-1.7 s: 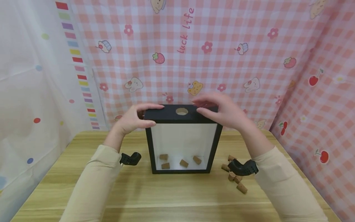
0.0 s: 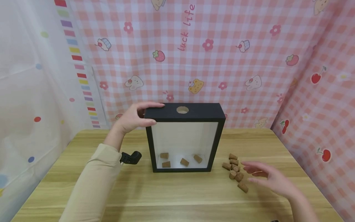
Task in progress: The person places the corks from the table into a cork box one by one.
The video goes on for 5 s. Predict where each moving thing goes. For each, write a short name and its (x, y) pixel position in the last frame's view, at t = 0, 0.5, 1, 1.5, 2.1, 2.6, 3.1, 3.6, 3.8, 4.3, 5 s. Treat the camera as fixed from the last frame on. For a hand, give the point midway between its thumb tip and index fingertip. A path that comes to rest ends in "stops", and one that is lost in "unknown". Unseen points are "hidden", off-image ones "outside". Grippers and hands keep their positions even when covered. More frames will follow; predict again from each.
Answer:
brown cork: (243, 187) (243, 187) (243, 186) (244, 185) (245, 162) (244, 140) (238, 113) (218, 103) (207, 104) (188, 105) (183, 125)
right hand: (241, 168) (240, 178) (239, 182) (240, 180) (241, 159) (242, 138) (236, 113) (217, 103) (205, 103) (187, 104) (181, 106)

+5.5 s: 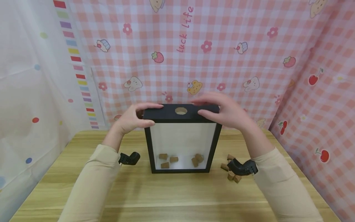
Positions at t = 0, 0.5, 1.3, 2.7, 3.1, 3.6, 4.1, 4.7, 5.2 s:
brown cork: (237, 179) (237, 179) (237, 179) (238, 178) (238, 179) (240, 182) (245, 162) (240, 130) (228, 109)
right hand: (194, 109) (224, 120) (237, 148) (236, 173) (235, 175) (238, 177) (243, 160) (240, 129) (228, 110)

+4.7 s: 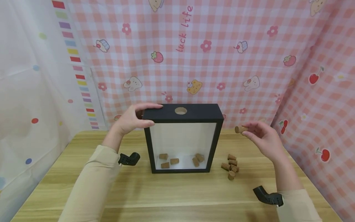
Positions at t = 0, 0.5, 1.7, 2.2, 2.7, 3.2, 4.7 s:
brown cork: (240, 129) (228, 108) (182, 107) (191, 157) stops
right hand: (240, 129) (228, 109) (183, 105) (185, 105) (208, 112) (234, 129) (230, 168)

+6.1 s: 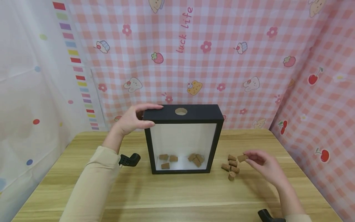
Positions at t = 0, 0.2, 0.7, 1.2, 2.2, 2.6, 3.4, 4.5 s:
brown cork: (242, 158) (242, 149) (238, 123) (213, 109) (182, 108) (181, 136) hidden hidden
right hand: (241, 155) (241, 148) (238, 123) (216, 109) (183, 106) (183, 105) (223, 120) (228, 158)

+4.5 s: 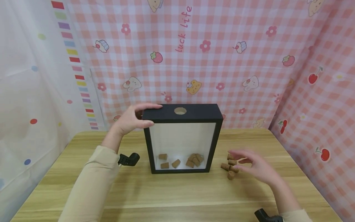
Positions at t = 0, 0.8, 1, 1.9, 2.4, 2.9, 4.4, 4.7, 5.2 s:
brown cork: (231, 175) (231, 175) (231, 175) (232, 168) (235, 139) (232, 110) (178, 138) (182, 156) (182, 156)
right hand: (227, 157) (227, 170) (226, 170) (230, 164) (236, 138) (232, 111) (180, 104) (186, 105) (212, 113)

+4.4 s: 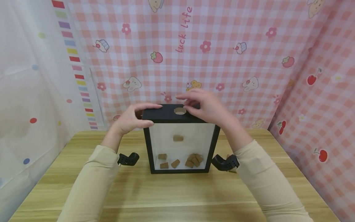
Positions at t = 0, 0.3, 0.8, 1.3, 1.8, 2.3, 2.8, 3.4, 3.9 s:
brown cork: (178, 138) (181, 157) stops
right hand: (180, 104) (186, 105) (212, 113) (232, 125) (235, 142) (232, 156) (231, 163) (230, 165) (233, 164)

